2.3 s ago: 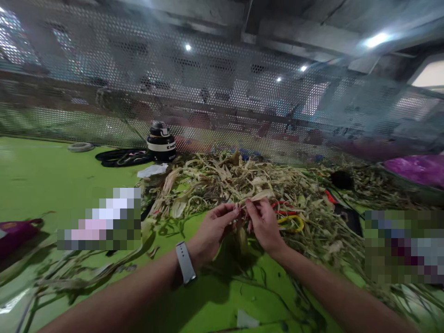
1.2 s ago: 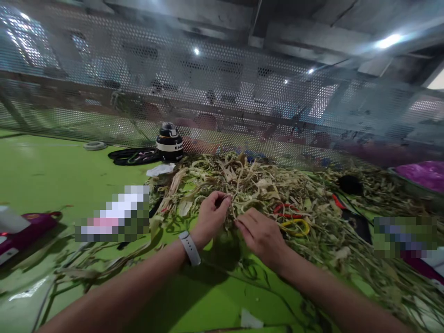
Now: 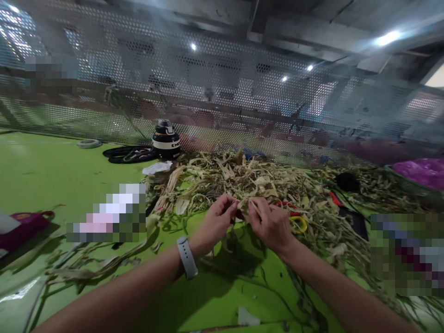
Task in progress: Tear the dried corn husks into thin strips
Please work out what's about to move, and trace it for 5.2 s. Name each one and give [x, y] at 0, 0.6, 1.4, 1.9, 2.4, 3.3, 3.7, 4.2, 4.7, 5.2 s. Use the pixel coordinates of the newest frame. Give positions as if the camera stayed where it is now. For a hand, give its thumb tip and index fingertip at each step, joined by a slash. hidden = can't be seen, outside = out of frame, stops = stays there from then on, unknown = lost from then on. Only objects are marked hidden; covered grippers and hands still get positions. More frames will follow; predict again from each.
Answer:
dried corn husk strip bunch: [242, 208] [239, 209] [231, 211] [229, 222] [242, 206] [241, 209] [247, 213] [246, 210] [246, 207] [241, 205]
left hand: [242, 203]/[240, 208] [240, 201]/[236, 202] [236, 198]/[232, 201] [235, 199]/[231, 201] [240, 202]/[237, 208] [239, 206]/[233, 216] [246, 218]/[239, 226] [243, 210]/[243, 211] [242, 206]/[240, 208] [236, 204]/[237, 205]
right hand: [250, 206]/[249, 205] [249, 210]/[245, 199] [236, 231]/[229, 216] [234, 230]/[231, 239] [258, 200]/[254, 213] [249, 208]/[241, 212] [256, 194]/[248, 204] [252, 195]/[248, 200] [263, 187]/[254, 197] [247, 202]/[247, 213]

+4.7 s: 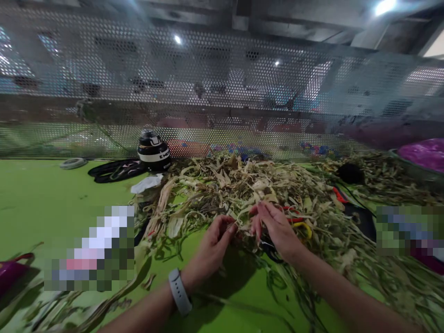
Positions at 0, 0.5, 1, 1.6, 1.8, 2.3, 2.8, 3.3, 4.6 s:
dried corn husk strip bunch: [243, 226] [237, 224] [237, 225] [245, 237] [247, 239] [248, 240] [237, 229] [240, 229] [259, 255]
left hand: [238, 225]/[237, 227] [232, 223]/[232, 223] [232, 223]/[231, 223] [236, 238]/[244, 236] [237, 240]/[245, 236] [244, 241]/[244, 240] [232, 225]/[229, 224] [237, 230]/[236, 227] [260, 266]/[254, 288]
right hand: [260, 202]/[250, 213] [243, 220]/[244, 232] [243, 220]/[243, 230] [240, 223]/[239, 232] [238, 226]/[240, 228] [245, 216]/[240, 221] [241, 230]/[242, 213] [243, 238]/[240, 215] [254, 207]/[256, 212]

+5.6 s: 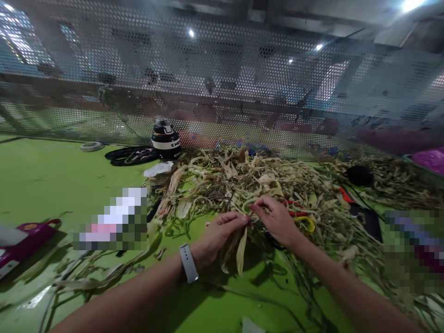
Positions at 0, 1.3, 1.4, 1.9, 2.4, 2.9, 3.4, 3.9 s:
dried corn husk strip bunch: [246, 229] [242, 216] [241, 214] [249, 213] [252, 214] [252, 217] [243, 214] [236, 218]
left hand: [250, 220]/[250, 225] [240, 208]/[239, 216] [239, 206]/[238, 216] [250, 218]/[243, 228] [254, 223]/[244, 232] [248, 216]/[246, 226] [235, 201]/[231, 209] [232, 200]/[235, 209]
right hand: [251, 206]/[254, 211] [246, 216]/[246, 223] [245, 218]/[246, 224] [250, 205]/[250, 212] [255, 204]/[260, 214] [255, 200]/[255, 206] [257, 202]/[256, 206] [242, 218]/[242, 226]

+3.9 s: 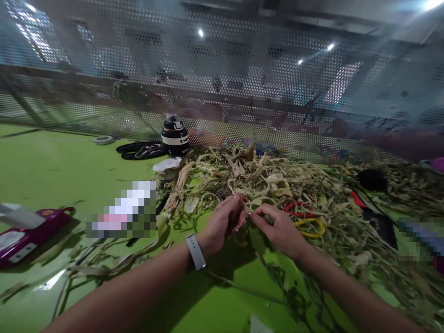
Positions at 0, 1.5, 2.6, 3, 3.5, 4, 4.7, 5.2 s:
dried corn husk strip bunch: [246, 215] [257, 230] [249, 212] [252, 213] [258, 208] [253, 208] [245, 210] [252, 207]
left hand: [242, 196]/[245, 206] [260, 215]/[255, 228] [243, 195]/[242, 195] [260, 224]/[266, 229] [262, 220]/[262, 221] [255, 209]/[255, 214] [247, 199]/[246, 196] [256, 213]/[257, 208]
right hand: [252, 215]/[251, 224] [260, 202]/[263, 214] [255, 222]/[260, 233] [262, 209]/[259, 209] [262, 205]/[259, 211] [260, 207]/[264, 220] [246, 229]/[251, 229] [265, 204]/[263, 205]

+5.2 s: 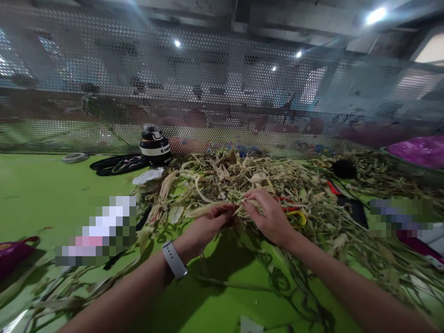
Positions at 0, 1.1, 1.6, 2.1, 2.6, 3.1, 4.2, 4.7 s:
dried corn husk strip bunch: [234, 208] [224, 201] [236, 211] [241, 218] [240, 219] [245, 229] [242, 211] [243, 211]
left hand: [238, 213]/[239, 209] [227, 198]/[224, 199] [238, 216]/[229, 205] [242, 219]/[234, 208] [243, 222]/[236, 219] [242, 220]/[235, 220] [237, 212]/[236, 213] [242, 215]/[238, 214]
right hand: [246, 203]/[245, 205] [241, 204]/[243, 194] [241, 214]/[240, 214] [244, 211]/[242, 211] [245, 213]/[242, 214] [246, 211]/[243, 210] [249, 202]/[247, 206] [248, 201]/[248, 203]

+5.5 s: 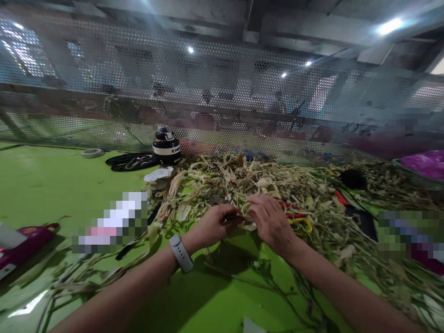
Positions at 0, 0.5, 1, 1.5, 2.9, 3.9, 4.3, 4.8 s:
dried corn husk strip bunch: [244, 216] [246, 218] [248, 213] [248, 215] [241, 221] [246, 219] [259, 242] [254, 231]
left hand: [245, 222]/[245, 223] [245, 217]/[243, 220] [241, 218]/[240, 219] [244, 220]/[242, 222] [235, 225]/[240, 213] [246, 235]/[248, 227] [262, 260]/[261, 264] [253, 222]/[250, 235]
right hand: [251, 213]/[246, 213] [253, 204]/[254, 199] [273, 192]/[271, 187] [268, 196]/[266, 198] [241, 228]/[247, 232] [248, 211]/[248, 213] [257, 201]/[257, 202] [255, 198]/[257, 213]

